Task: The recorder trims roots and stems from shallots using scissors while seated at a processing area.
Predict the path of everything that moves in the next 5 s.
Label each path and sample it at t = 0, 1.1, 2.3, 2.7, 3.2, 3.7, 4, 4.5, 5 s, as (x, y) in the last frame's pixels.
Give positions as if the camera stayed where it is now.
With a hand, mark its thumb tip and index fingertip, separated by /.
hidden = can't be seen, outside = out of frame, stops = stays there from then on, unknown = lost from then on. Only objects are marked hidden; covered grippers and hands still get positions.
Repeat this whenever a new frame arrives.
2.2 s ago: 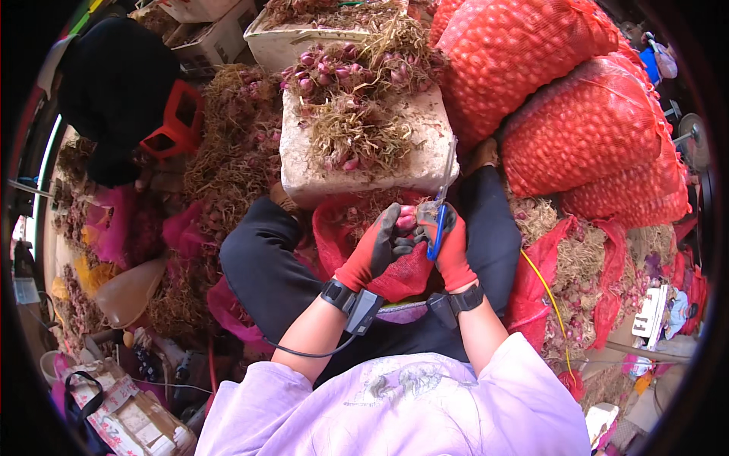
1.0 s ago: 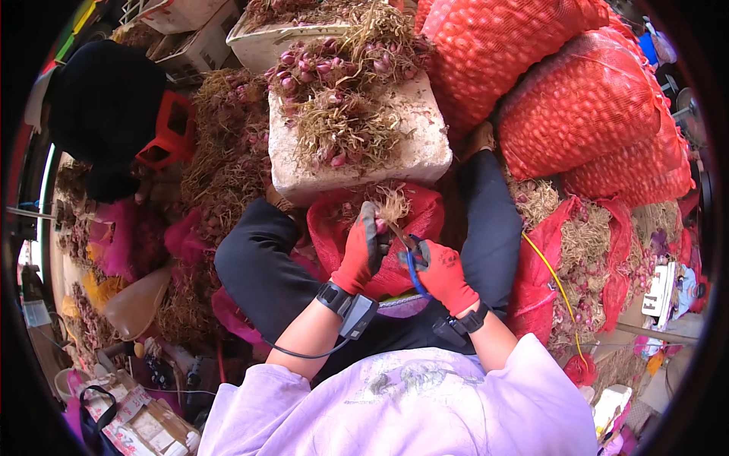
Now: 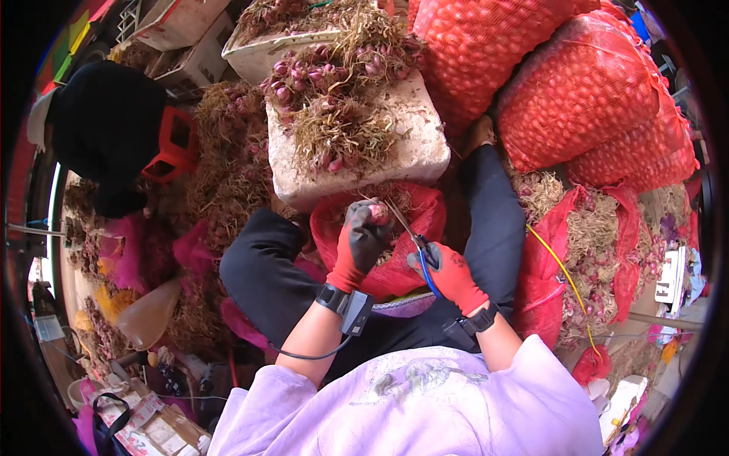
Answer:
blue-handled scissors: (418, 242) (431, 192) (439, 188) (421, 231) (425, 235) (424, 223) (416, 230) (437, 226) (446, 230)
small purple shallot cluster: (377, 213) (406, 216) (396, 215) (385, 205) (384, 213) (368, 211) (358, 208) (373, 216) (389, 218)
left hand: (360, 206)/(371, 204) (403, 238)/(400, 197) (385, 210)/(394, 204) (379, 204)/(383, 198) (373, 207)/(382, 197) (353, 200)/(378, 197) (346, 205)/(348, 196) (362, 210)/(366, 204) (385, 226)/(390, 219)
right hand: (413, 260)/(423, 258) (416, 215)/(421, 196) (417, 210)/(415, 199) (420, 252)/(436, 230) (427, 244)/(441, 232) (416, 247)/(431, 238) (429, 251)/(444, 232) (451, 243)/(460, 222) (453, 241)/(456, 222)

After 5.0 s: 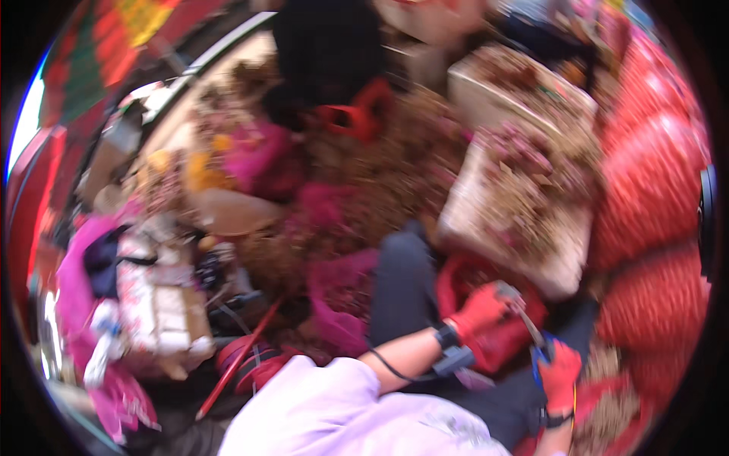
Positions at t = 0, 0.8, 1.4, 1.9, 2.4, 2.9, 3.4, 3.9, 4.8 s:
blue-handled scissors: (540, 340) (521, 330) (524, 322) (528, 325) (549, 293) (547, 232) (553, 240) (569, 254) (543, 268)
tangled bunch of shallots with dry stems: (518, 217) (518, 217) (518, 217) (526, 212) (577, 203) (564, 238) (563, 237) (544, 235) (541, 227)
left hand: (509, 308)/(515, 305) (376, 322)/(368, 312) (430, 203)/(435, 203) (502, 233)/(499, 204) (532, 198)/(538, 191) (532, 240)/(531, 242) (541, 249)/(533, 243) (517, 244)/(511, 235) (515, 245)/(520, 227)
right hand: (538, 350)/(551, 339) (515, 347)/(514, 344) (513, 334)/(517, 333) (518, 335)/(521, 337) (535, 305)/(541, 303) (538, 249)/(550, 242) (543, 255)/(558, 249) (559, 264)/(559, 267) (540, 270)/(529, 282)

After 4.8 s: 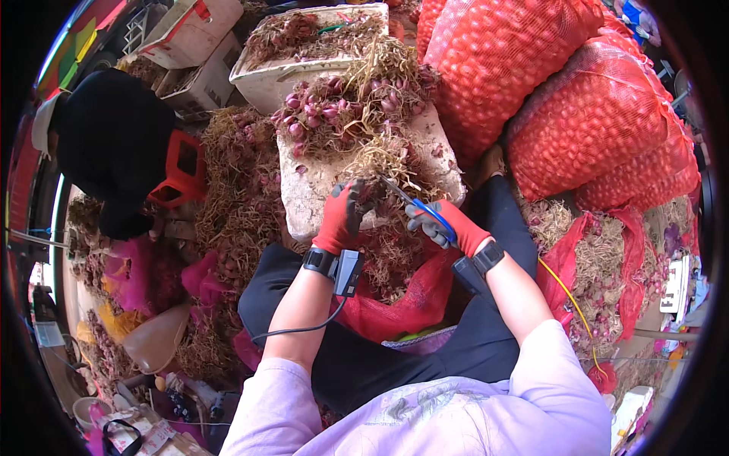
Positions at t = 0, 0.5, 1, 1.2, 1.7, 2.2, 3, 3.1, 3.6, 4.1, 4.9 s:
blue-handled scissors: (416, 204) (410, 205) (423, 240) (425, 247) (434, 256) (435, 254) (431, 257) (421, 272) (418, 287) (422, 287) (433, 282)
small purple shallot cluster: hidden hidden (361, 226) (395, 263) (411, 274) (414, 281) (391, 270) (380, 268) (394, 274) (389, 268) (386, 261)
left hand: (371, 203)/(364, 182) (370, 206)/(367, 186) (368, 243)/(365, 223) (400, 282)/(400, 262) (404, 267)/(407, 273) (406, 272)/(410, 271) (379, 256)/(384, 267) (367, 252)/(374, 266) (381, 261)/(388, 272) (376, 255)/(383, 267) (384, 260)/(385, 244)
right hand: (412, 211)/(412, 227) (404, 209)/(405, 228) (421, 253)/(419, 257) (418, 268)/(414, 259) (420, 279)/(417, 269) (431, 271)/(424, 274) (414, 276)/(415, 273) (413, 297)/(432, 274) (415, 305)/(431, 291) (423, 303)/(439, 290) (427, 302)/(439, 294)

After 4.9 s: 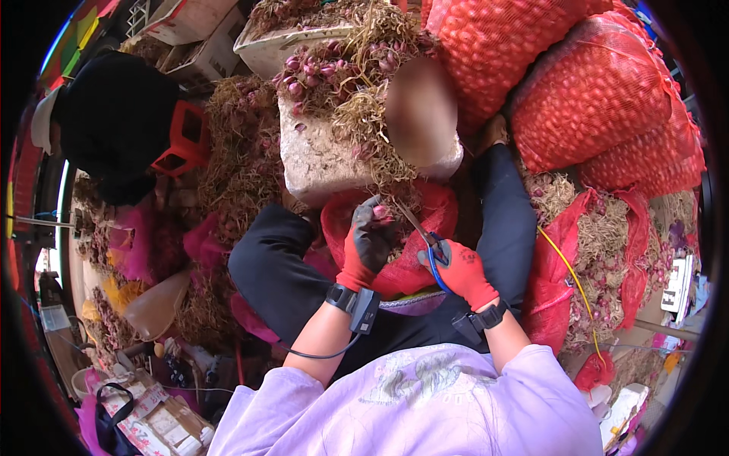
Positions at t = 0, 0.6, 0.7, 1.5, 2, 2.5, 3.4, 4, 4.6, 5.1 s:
blue-handled scissors: (429, 239) (426, 240) (421, 245) (443, 227) (429, 200) (430, 203) (444, 202) (435, 203) (439, 210) (440, 202)
small purple shallot cluster: (380, 213) (380, 214) (379, 212) (388, 215) (401, 215) (415, 229) (418, 224) (421, 219) (417, 221) (414, 222)
left hand: (378, 212)/(380, 197) (366, 217)/(368, 197) (367, 220)/(367, 195) (373, 218)/(377, 188) (391, 209)/(388, 185) (409, 241)/(409, 226) (387, 221)/(379, 212) (416, 231)/(420, 217) (415, 232)/(418, 224) (416, 240)/(418, 227)
right hand: (422, 259)/(436, 254) (421, 260)/(436, 261) (420, 260)/(437, 257) (439, 237)/(434, 248) (414, 215)/(411, 209) (420, 218)/(420, 215) (430, 213)/(425, 205) (433, 214)/(422, 220) (428, 226)/(425, 215) (429, 221)/(432, 211)

